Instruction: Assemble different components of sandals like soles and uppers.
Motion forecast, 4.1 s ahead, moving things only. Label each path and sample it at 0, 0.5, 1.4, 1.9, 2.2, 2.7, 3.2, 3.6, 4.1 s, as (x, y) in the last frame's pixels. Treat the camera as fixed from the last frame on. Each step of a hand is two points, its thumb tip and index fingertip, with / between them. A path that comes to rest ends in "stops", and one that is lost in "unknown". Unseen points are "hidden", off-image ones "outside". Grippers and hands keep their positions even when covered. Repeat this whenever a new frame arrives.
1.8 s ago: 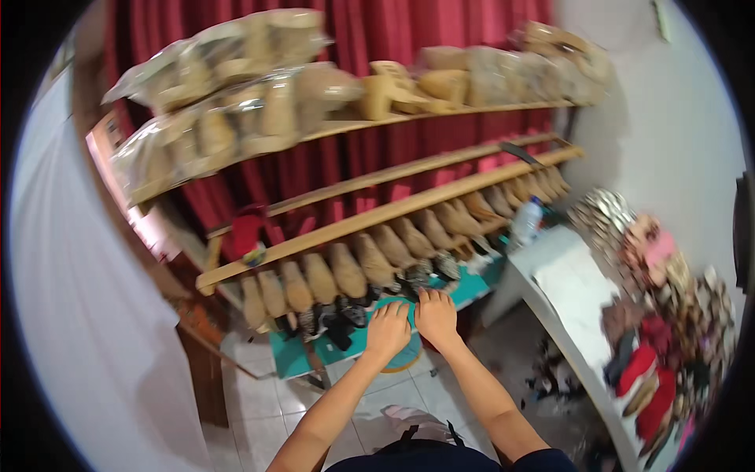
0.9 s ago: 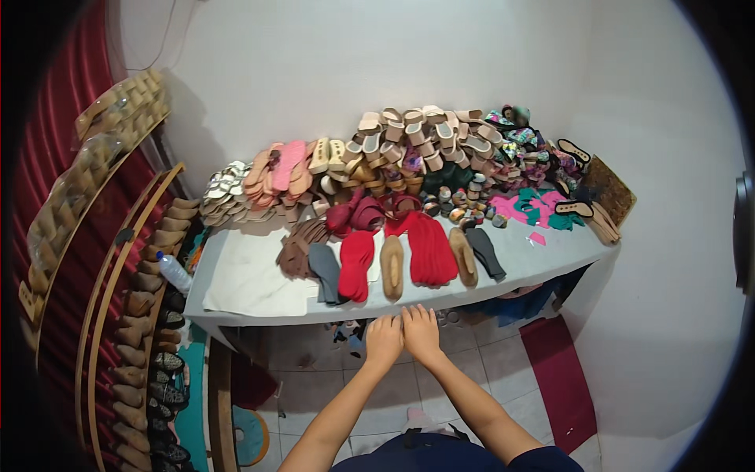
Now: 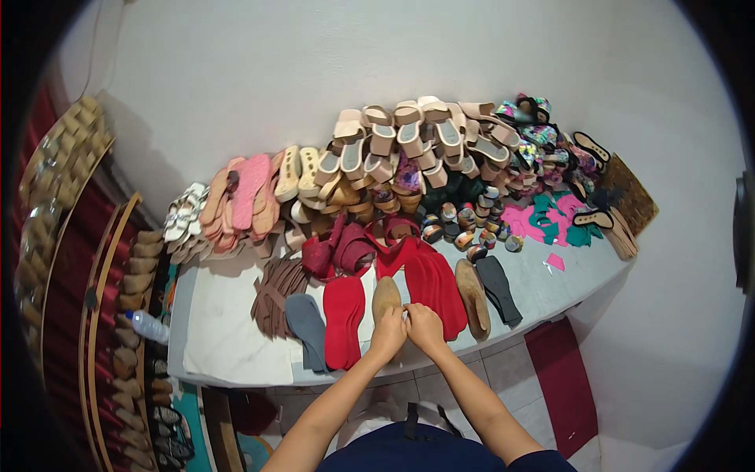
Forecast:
wooden shoe last: (472, 299) (472, 299) (468, 296) (472, 285) (468, 269) (459, 272) (455, 275) (455, 275) (458, 284)
red insole: (427, 291) (423, 298) (433, 279) (436, 280) (441, 280) hidden hidden hidden hidden
left hand: (404, 318)/(402, 310) (422, 300)/(403, 292) (428, 277)/(427, 270) (429, 277)/(428, 270) (431, 271)/(446, 274) unknown
right hand: (408, 316)/(407, 307) (436, 292)/(434, 283) (455, 311)/(464, 283) (467, 306)/(474, 277) (464, 293)/(470, 259) (455, 294)/(460, 260) (449, 292)/(457, 259) (445, 289)/(453, 263) (473, 236)/(448, 244)

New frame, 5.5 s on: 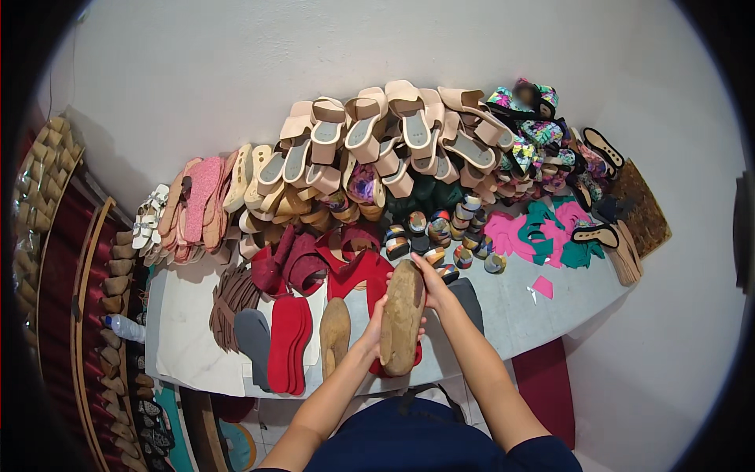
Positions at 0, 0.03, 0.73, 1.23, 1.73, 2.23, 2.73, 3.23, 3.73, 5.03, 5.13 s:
wooden shoe last: (402, 319) (402, 318) (372, 305) (357, 315) (377, 323) (393, 325) (394, 331) (394, 329) (393, 329) (398, 320) (399, 319)
maroon sandal strap upper: (360, 235) (360, 235) (360, 235) (355, 242) (376, 234) (379, 238) (400, 287) (401, 288) (398, 298) (401, 286) (402, 286)
left hand: (383, 293)/(419, 305) (385, 294)/(420, 306) (351, 289)/(387, 299) (340, 300)/(371, 308) (362, 309)/(392, 319) (384, 314)/(402, 317) (384, 315)/(409, 323) (387, 313)/(389, 310) (382, 311)/(409, 323) (378, 301)/(417, 316) (378, 300)/(418, 315)
right hand: (417, 256)/(403, 260) (412, 258)/(398, 264) (376, 239)/(372, 238) (357, 244)/(364, 231) (392, 220)/(386, 222) (399, 229)/(392, 232) (406, 277)/(401, 274) (411, 282)/(408, 273) (405, 289)/(399, 283) (428, 273)/(412, 275) (426, 274)/(413, 275)

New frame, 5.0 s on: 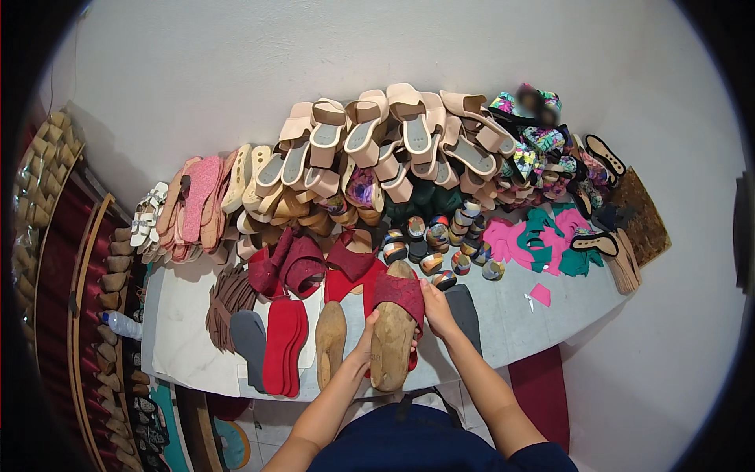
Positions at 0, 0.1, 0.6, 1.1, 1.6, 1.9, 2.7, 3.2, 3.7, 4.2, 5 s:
wooden shoe last: (394, 326) (395, 325) (394, 314) (385, 298) (391, 295) (381, 294) (380, 295) (396, 303) (401, 289) (401, 296) (394, 307)
maroon sandal strap upper: (398, 293) (398, 292) (390, 281) (373, 263) (383, 254) (370, 255) (371, 254) (388, 266) (393, 251) (396, 261) (391, 270)
left hand: (374, 307)/(413, 322) (374, 306)/(414, 322) (374, 296)/(412, 308) (366, 284)/(393, 289) (373, 282)/(396, 287) (358, 281)/(397, 288) (360, 288)/(398, 290) (379, 304)/(394, 297) (371, 295)/(392, 285) (411, 332)/(396, 304) (376, 315)/(415, 310)
right hand: (425, 279)/(409, 281) (423, 281)/(410, 280) (426, 283)/(426, 274) (405, 310)/(377, 328) (413, 309)/(381, 323) (393, 332)/(401, 308) (414, 330)/(403, 307) (421, 332)/(392, 336) (429, 319)/(388, 324) (420, 325)/(392, 330) (407, 344)/(392, 345)

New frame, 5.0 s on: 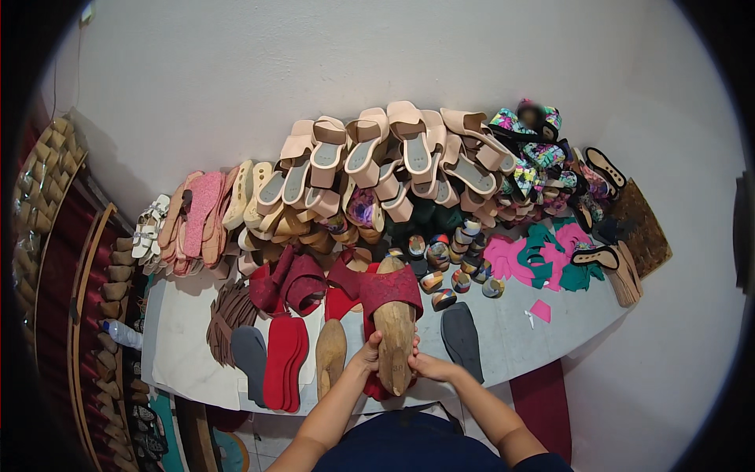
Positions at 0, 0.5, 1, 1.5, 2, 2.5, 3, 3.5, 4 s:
wooden shoe last: (394, 326) (404, 342) (408, 342) (406, 347) (404, 345) (397, 340) stops
maroon sandal strap upper: (390, 289) (412, 303) (414, 305) (410, 309) (409, 307) (402, 300) (404, 301) (397, 306) (400, 310)
left hand: (375, 334)/(415, 328) (377, 336)/(425, 352) (384, 337)/(431, 355) (387, 335)/(433, 357) (385, 335)/(428, 354) (373, 327)/(420, 348) stops
right hand: (406, 362)/(392, 363) (437, 271)/(415, 277) (435, 275)/(411, 283) (420, 284)/(405, 282) (419, 279)/(408, 275) (433, 287)/(420, 288) (440, 291)/(420, 289) (429, 294)/(426, 307) (423, 303)/(422, 318)

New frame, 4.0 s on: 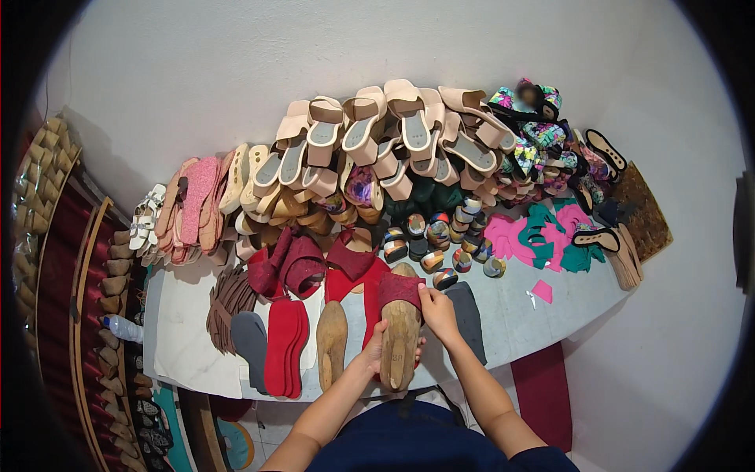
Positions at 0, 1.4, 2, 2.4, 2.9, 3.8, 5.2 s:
wooden shoe last: (400, 327) (412, 343) (416, 348) (420, 347) (414, 342) (410, 343) (395, 326)
maroon sandal strap upper: (401, 290) (423, 311) (432, 316) (437, 317) (434, 316) (423, 312) (402, 290)
left hand: (381, 318)/(421, 329) (397, 335)/(427, 346) (404, 340)/(430, 353) (409, 339)/(433, 355) (400, 332)/(426, 343) (393, 342)/(425, 352) (374, 329)/(415, 333)
right hand: (424, 282)/(424, 298) (397, 284)/(396, 279) (395, 310)/(409, 305) (396, 313)/(414, 305) (380, 325)/(412, 310) (385, 295)/(414, 287) (425, 255)/(402, 257)

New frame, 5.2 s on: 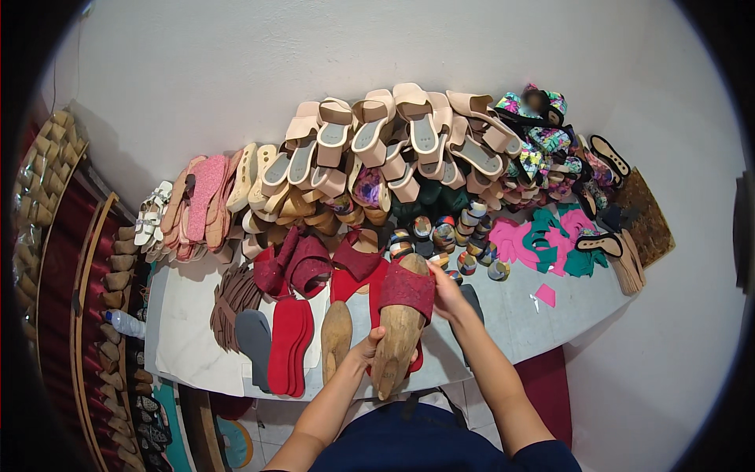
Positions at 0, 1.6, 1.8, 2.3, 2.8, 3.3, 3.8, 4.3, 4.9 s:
wooden shoe last: (400, 326) (417, 346) (418, 346) (413, 340) (404, 331) stops
maroon sandal strap upper: (408, 290) (434, 317) (435, 317) (425, 309) (415, 296) (414, 292) (415, 288) (420, 288) (412, 288)
left hand: (379, 328)/(419, 333) (412, 348)/(422, 335) (411, 348)/(424, 338) (398, 341)/(424, 342) (383, 334)/(423, 342) (381, 329)/(427, 328) (386, 320)/(427, 324) (387, 312)/(431, 322) (381, 306)/(426, 316)
right hand: (431, 257)/(408, 258) (395, 318)/(412, 306) (390, 315)/(422, 301) (392, 282)/(419, 282) (441, 230)/(409, 250) (444, 263)/(400, 272) (447, 268)/(404, 276) (441, 273)/(412, 276) (434, 272)/(416, 279)

